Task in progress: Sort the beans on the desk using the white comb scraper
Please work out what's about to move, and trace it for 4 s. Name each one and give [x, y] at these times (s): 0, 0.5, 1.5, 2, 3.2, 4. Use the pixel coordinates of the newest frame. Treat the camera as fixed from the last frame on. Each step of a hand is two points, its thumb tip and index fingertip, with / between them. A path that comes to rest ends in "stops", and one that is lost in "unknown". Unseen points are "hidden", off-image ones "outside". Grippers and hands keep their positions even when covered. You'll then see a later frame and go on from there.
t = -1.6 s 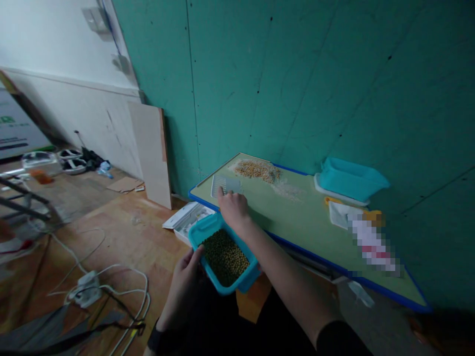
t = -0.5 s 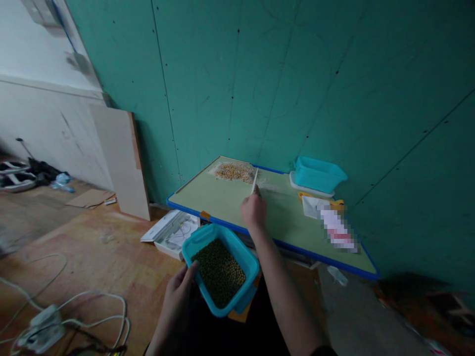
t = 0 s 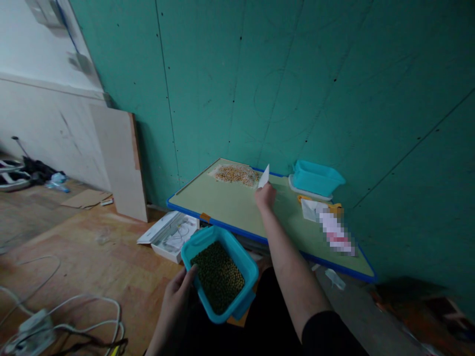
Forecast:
turquoise plastic container of beans: [219, 274] [218, 276] [214, 252] [214, 255] [213, 245] [213, 246]
white comb scraper: [264, 178] [271, 178] [260, 182] [254, 181] [245, 173] [242, 174]
left hand: [202, 267]/[200, 269] [198, 265]/[200, 270] [196, 247]/[197, 253] [198, 251]/[199, 261] [201, 243]/[201, 256] [201, 244]/[199, 256]
right hand: [262, 190]/[262, 186] [270, 187]/[271, 184] [260, 189]/[262, 186] [256, 186]/[258, 184] [251, 178]/[253, 176] [247, 179]/[249, 177]

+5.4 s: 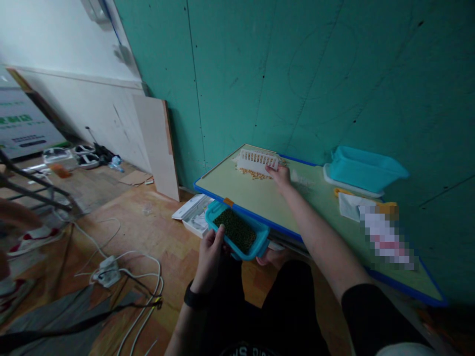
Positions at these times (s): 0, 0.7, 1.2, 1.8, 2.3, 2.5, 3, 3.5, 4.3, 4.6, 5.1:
white comb scraper: [258, 161] [255, 165] [256, 166] [252, 168] [278, 171] [279, 177] [278, 176] [272, 179] [264, 187] [259, 200] [266, 181]
loose yellow beans: [254, 174] [251, 180] [250, 181] [250, 182] [249, 182] [249, 182] [249, 182] [249, 182] [252, 191] [244, 182] [244, 182]
right hand: [264, 167]/[266, 166] [261, 169]/[264, 168] [263, 169]/[266, 169] [258, 171]/[262, 170] [285, 177]/[286, 178] [285, 184]/[287, 187] [285, 184]/[286, 185] [281, 185]/[281, 185] [272, 194]/[273, 194] [268, 208]/[266, 204] [275, 189]/[278, 188]

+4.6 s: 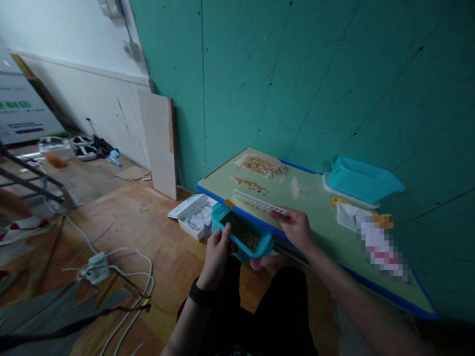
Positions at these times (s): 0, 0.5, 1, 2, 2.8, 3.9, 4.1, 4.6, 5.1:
white comb scraper: [260, 204] [268, 186] [279, 186] [279, 190] [266, 201] [267, 202] [270, 209] [287, 189] [282, 188]
left hand: [232, 224]/[230, 237] [229, 226]/[227, 239] [227, 228]/[226, 240] [227, 228]/[226, 240] [223, 220]/[221, 231] [225, 220]/[223, 232] stops
right hand: [269, 212]/[267, 208] [277, 194]/[279, 193] [286, 192]/[287, 190] [287, 197]/[288, 196] [276, 209]/[276, 209] [277, 209]/[278, 208] [282, 215]/[282, 213] [294, 197]/[295, 195] [289, 193]/[291, 193]

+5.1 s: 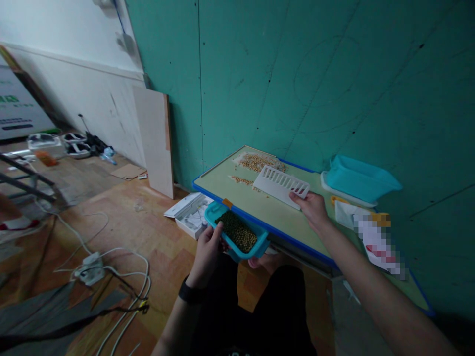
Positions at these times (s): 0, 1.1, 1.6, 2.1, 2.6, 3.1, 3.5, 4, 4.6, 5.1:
turquoise plastic container of beans: [236, 231] [237, 232] [240, 235] [244, 238] [242, 237] [240, 235] [236, 233] [234, 232] [237, 232] [238, 233]
white comb scraper: [281, 187] [261, 206] [252, 194] [277, 186] [282, 198] [306, 201] [282, 205] [273, 184] [280, 181] [276, 183]
left hand: [224, 222]/[222, 234] [225, 222]/[223, 234] [231, 227]/[229, 241] [232, 230]/[233, 240] [230, 228]/[229, 241] [228, 228]/[226, 239] [224, 222]/[222, 233] [220, 221]/[218, 234] [227, 229]/[221, 240] [228, 230]/[223, 241]
right hand: [289, 192]/[290, 192] [270, 214]/[271, 214] [260, 206]/[258, 205] [282, 201]/[282, 195] [289, 209]/[289, 207] [316, 210]/[317, 212] [290, 216]/[290, 216] [280, 195]/[281, 194] [288, 186]/[289, 185] [284, 189]/[285, 188]

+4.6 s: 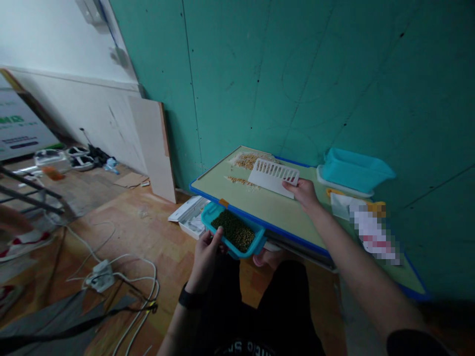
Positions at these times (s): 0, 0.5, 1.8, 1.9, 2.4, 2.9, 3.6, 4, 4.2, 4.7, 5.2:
turquoise plastic container of beans: [233, 230] [234, 231] [233, 231] [231, 232] [241, 234] [229, 229] [222, 226] [222, 227] [223, 227] [231, 233] [231, 232]
white comb scraper: [273, 178] [269, 180] [272, 190] [285, 194] [284, 217] [280, 204] [255, 191] [246, 204] [253, 201] [275, 169] [250, 168]
left hand: [223, 228]/[219, 239] [224, 228]/[220, 240] [222, 230]/[222, 234] [220, 230]/[221, 232] [231, 227]/[229, 235] [217, 224]/[216, 231] [210, 218]/[209, 225] [209, 218]/[207, 225] [210, 220]/[208, 227] [218, 229]/[219, 235] [220, 229]/[219, 237]
right hand: [280, 182]/[283, 181] [277, 185]/[279, 185] [282, 196]/[282, 195] [293, 202]/[293, 203] [292, 231]/[290, 229] [287, 216]/[288, 218] [262, 200]/[263, 199] [255, 215]/[255, 212] [262, 206]/[263, 206] [280, 176]/[283, 176] [257, 173]/[259, 173]

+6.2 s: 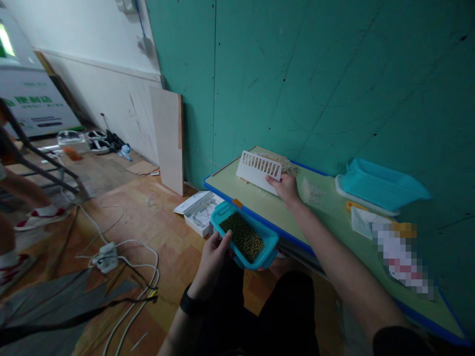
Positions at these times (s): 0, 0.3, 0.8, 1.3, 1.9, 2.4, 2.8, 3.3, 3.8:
turquoise plastic container of beans: [244, 236] [244, 236] [244, 236] [241, 235] [233, 230] [231, 227] [225, 224] [219, 219] [232, 232]
white comb scraper: [258, 172] [257, 173] [253, 175] [251, 178] [264, 185] [263, 198] [253, 180] [243, 189] [286, 175]
loose yellow beans: hidden hidden [241, 186] [238, 191] [239, 195] [237, 206] [243, 198] [249, 189] [254, 181]
left hand: [233, 232]/[232, 239] [233, 232]/[232, 240] [234, 232]/[233, 240] [229, 231]/[228, 236] [222, 226]/[219, 235] [221, 222]/[218, 227] [213, 218]/[212, 223] [207, 214]/[206, 219] [218, 225]/[217, 232]
right hand: [265, 177]/[268, 178] [264, 178]/[265, 178] [260, 179]/[262, 180] [259, 182]/[260, 183] [272, 192]/[273, 189] [273, 207]/[273, 205] [261, 188]/[261, 188] [252, 195]/[253, 195] [292, 183]/[294, 181]

